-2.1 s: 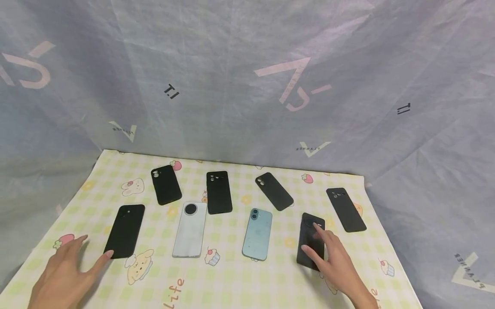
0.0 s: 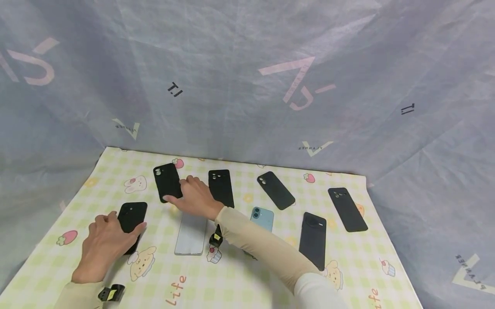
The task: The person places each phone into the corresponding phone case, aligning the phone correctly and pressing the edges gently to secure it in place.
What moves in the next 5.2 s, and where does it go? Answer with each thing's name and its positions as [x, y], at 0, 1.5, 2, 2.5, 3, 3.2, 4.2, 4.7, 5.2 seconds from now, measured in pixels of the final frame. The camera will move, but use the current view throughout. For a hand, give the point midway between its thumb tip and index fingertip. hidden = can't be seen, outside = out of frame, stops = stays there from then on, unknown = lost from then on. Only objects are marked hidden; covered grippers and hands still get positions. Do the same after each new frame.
black smartphone: [131, 225] [131, 226] [131, 227] [129, 228] [129, 229] [130, 229] [127, 235] [130, 227] [131, 224]
black phone case: [168, 183] [166, 182] [166, 182] [165, 181] [164, 181] [164, 181] [168, 191] [166, 200] [152, 212]
left hand: [127, 221] [125, 230] [123, 226] [125, 224] [125, 219] [121, 213] [112, 223] [113, 217] [120, 213]
right hand: [173, 193] [170, 193] [170, 193] [170, 184] [168, 186] [170, 183] [177, 185] [175, 197] [163, 210]

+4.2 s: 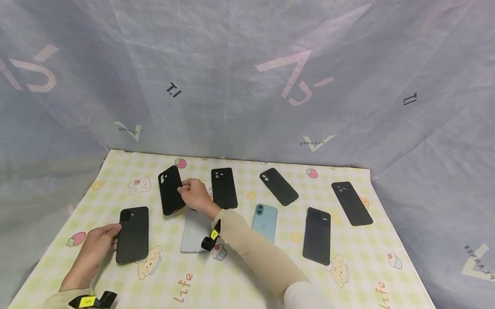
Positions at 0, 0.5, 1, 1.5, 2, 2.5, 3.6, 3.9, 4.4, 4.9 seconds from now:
black smartphone: [133, 235] [136, 227] [136, 224] [135, 224] [135, 223] [135, 223] hidden hidden hidden hidden
black phone case: [171, 191] [169, 200] [156, 212] [151, 217] [150, 218] [151, 217] [150, 220] [150, 221] [146, 220] [141, 217]
left hand: [118, 223] [119, 218] [126, 214] [130, 212] [131, 211] [132, 212] [138, 209] [142, 211] [136, 212] [130, 212]
right hand: [180, 185] [178, 197] [167, 210] [161, 216] [163, 218] [163, 216] [160, 219] [160, 219] [156, 229] [153, 224]

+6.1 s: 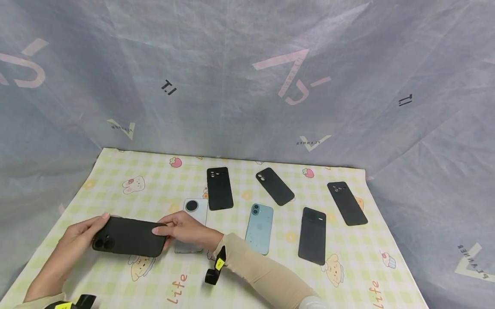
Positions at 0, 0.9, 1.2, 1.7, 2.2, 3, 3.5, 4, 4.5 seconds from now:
black phone case: [130, 237] [132, 238] [131, 238] [131, 237] [130, 236] [132, 233] [134, 229] [134, 228] [131, 225]
right hand: [151, 232] [153, 233] [152, 233] [152, 232] [153, 226] [155, 223] stops

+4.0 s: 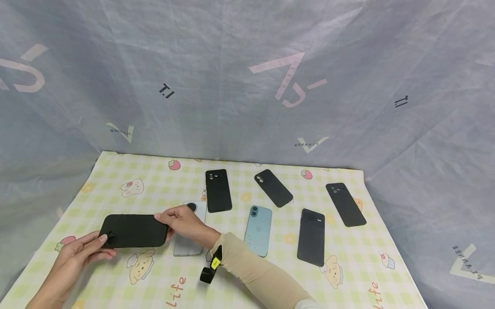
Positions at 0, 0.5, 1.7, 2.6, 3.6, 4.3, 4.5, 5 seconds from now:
right hand: [154, 221] [151, 224] [149, 231] stops

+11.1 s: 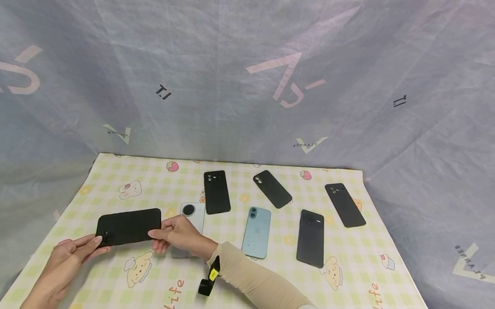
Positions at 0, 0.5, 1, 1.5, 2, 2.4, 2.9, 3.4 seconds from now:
black phone case: [128, 227] [128, 227] [129, 227] [129, 229] [130, 234] [131, 240] [131, 244] [130, 247]
right hand: [151, 240] [151, 241] [151, 241] [152, 239] [149, 224] [148, 237] [147, 245] [144, 248]

